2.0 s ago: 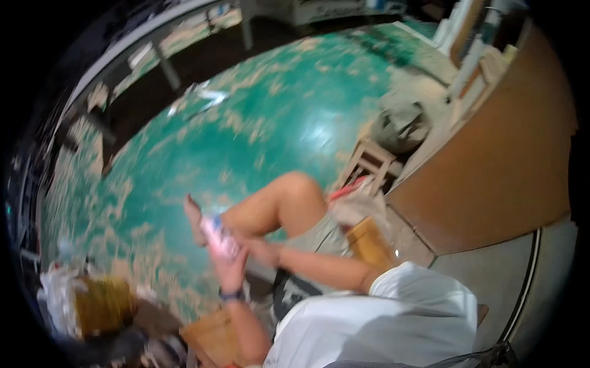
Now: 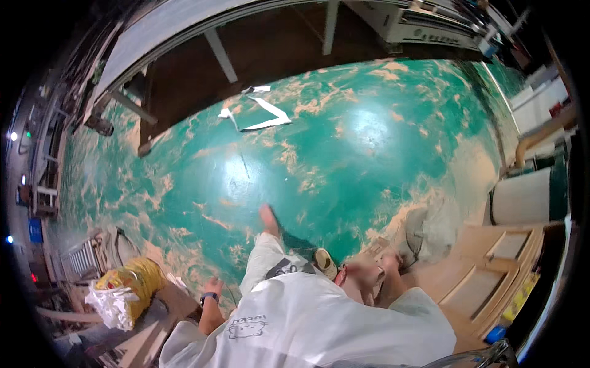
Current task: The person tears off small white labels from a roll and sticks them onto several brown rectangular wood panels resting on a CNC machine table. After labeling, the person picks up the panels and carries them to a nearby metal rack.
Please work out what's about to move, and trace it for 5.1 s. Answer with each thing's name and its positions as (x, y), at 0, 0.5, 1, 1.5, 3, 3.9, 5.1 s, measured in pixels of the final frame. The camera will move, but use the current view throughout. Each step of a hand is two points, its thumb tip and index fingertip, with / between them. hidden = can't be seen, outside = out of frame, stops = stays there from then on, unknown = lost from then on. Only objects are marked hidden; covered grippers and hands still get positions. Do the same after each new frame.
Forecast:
long white strip of labels: (277, 115) (277, 115) (277, 124) (308, 81) (442, 20) (450, 20) (441, 10)
left hand: (226, 282)/(219, 276) (256, 154)/(253, 154) (281, 118)/(277, 117) (331, 80)/(330, 82) outside (417, 0)/(415, 5) (410, 4)/(409, 7)
right hand: (380, 252)/(380, 254) (303, 174)/(304, 177) (290, 152)/(287, 154) (329, 86)/(332, 87) (451, 15)/(451, 15) (457, 14)/(455, 12) (449, 5)/(448, 4)

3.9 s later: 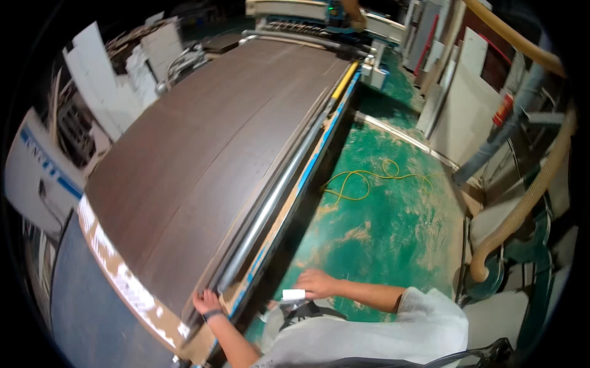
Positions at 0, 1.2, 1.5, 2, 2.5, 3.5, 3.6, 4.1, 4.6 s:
long white strip of labels: (293, 295) (261, 270) (256, 262) (253, 264) (253, 262) (256, 263) (256, 263) (256, 262) (264, 261)
left hand: (192, 292)/(199, 290) (192, 303)/(196, 299) (193, 301)/(195, 297) (204, 294)/(201, 296) (197, 300)/(197, 296) (200, 294)/(204, 293) (200, 294)/(205, 295) (195, 304)/(198, 302) (190, 313)/(192, 319)
right hand: (302, 295)/(294, 291) (263, 271)/(258, 270) (261, 262)/(255, 261) (257, 265)/(253, 264) (259, 262)/(255, 262) (264, 260)/(256, 262) (263, 260)/(255, 262) (260, 258)/(256, 259) (267, 256)/(264, 256)

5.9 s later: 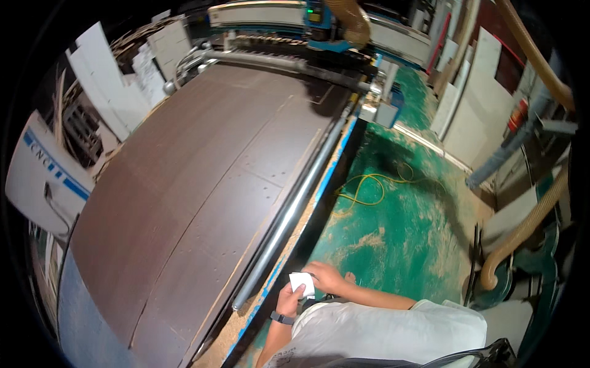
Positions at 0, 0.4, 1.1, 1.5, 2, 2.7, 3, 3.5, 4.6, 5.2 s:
long white strip of labels: (301, 284) (340, 259) (352, 238) (388, 273) (422, 309) (391, 253) (392, 270) (453, 317) outside outside
left hand: (302, 285)/(303, 280) (345, 263)/(340, 250) (316, 332)/(311, 330) outside (330, 343)/(342, 306) (341, 352)/(331, 347) (390, 306)/(398, 296) outside outside outside
right hand: (310, 278)/(304, 271) (352, 249)/(341, 254) (386, 158)/(377, 158) (416, 228)/(412, 226) (438, 301)/(426, 292) (409, 210)/(396, 206) (400, 262)/(390, 263) (483, 263)/(478, 275) outside outside

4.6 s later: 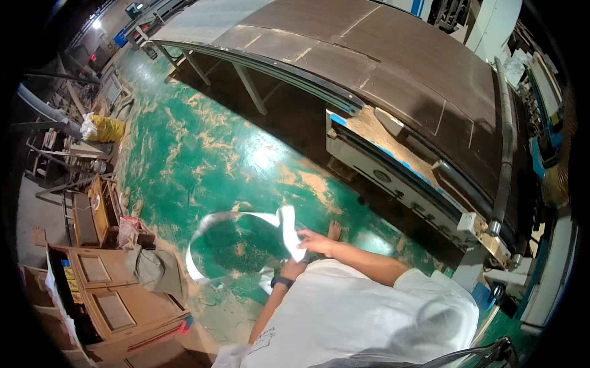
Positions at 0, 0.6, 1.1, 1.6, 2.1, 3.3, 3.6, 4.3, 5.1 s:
long white strip of labels: (263, 219) (252, 200) (225, 115) (193, 99) (228, 69) (235, 8) (246, 5) outside (217, 21)
left hand: (302, 261)/(298, 252) (257, 203)/(256, 205) (212, 104)/(225, 99) (174, 54)/(171, 54) (218, 84)/(213, 75) (226, 53)/(228, 50) (232, 92)/(236, 89) (211, 15)/(216, 11) (208, 44)/(213, 44)
right hand: (296, 245)/(297, 232) (250, 190)/(251, 185) (229, 127)/(236, 121) (212, 115)/(213, 116) (218, 79)/(223, 85) outside outside outside outside

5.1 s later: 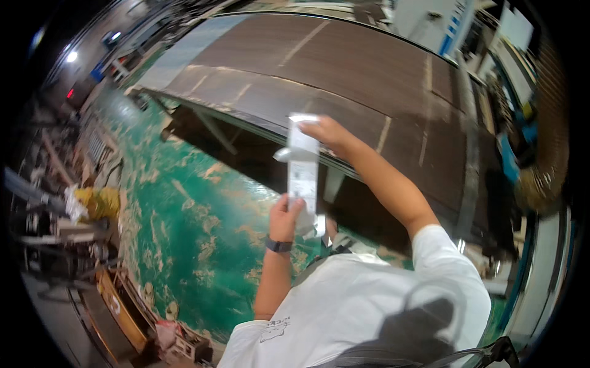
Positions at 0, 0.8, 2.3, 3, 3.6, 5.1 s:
long white strip of labels: (302, 175) (232, 171) (129, 135) (126, 98) (144, 102) (149, 89)
small white label: hidden hidden (170, 68) (156, 75) stops
small white label: hidden hidden hidden hidden (145, 91) (171, 79)
left hand: (299, 202)/(300, 197) (233, 179)/(233, 173) (125, 136)/(127, 138) (128, 103)/(129, 103) (143, 102)/(146, 102) (146, 92)/(149, 92)
right hand: (300, 128)/(298, 135) (226, 151)/(228, 151) (171, 70)/(172, 71) (125, 98)/(127, 96) (147, 93)/(149, 93) (152, 83)/(154, 82)

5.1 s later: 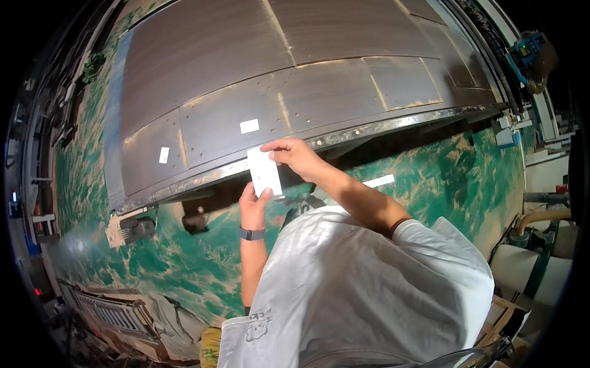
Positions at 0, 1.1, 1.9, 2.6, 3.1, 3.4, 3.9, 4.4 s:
long white strip of labels: (265, 177) (328, 155) (396, 159) (420, 153) (454, 150) (459, 154) (472, 126) (483, 121)
small white label: hidden hidden (401, 137) (408, 80) stops
left hand: (266, 188)/(265, 182) (327, 160)/(327, 161) (396, 169)/(393, 162) (424, 163)/(416, 160) (454, 159)/(451, 157) (454, 153)/(449, 149) (468, 115)/(467, 117) (478, 114)/(479, 115)
right hand: (272, 158)/(264, 153) (341, 110)/(338, 99) (401, 134)/(399, 136) (409, 94)/(406, 86) (455, 141)/(452, 132) (461, 146)/(459, 145) (471, 116)/(468, 115) (483, 112)/(480, 112)

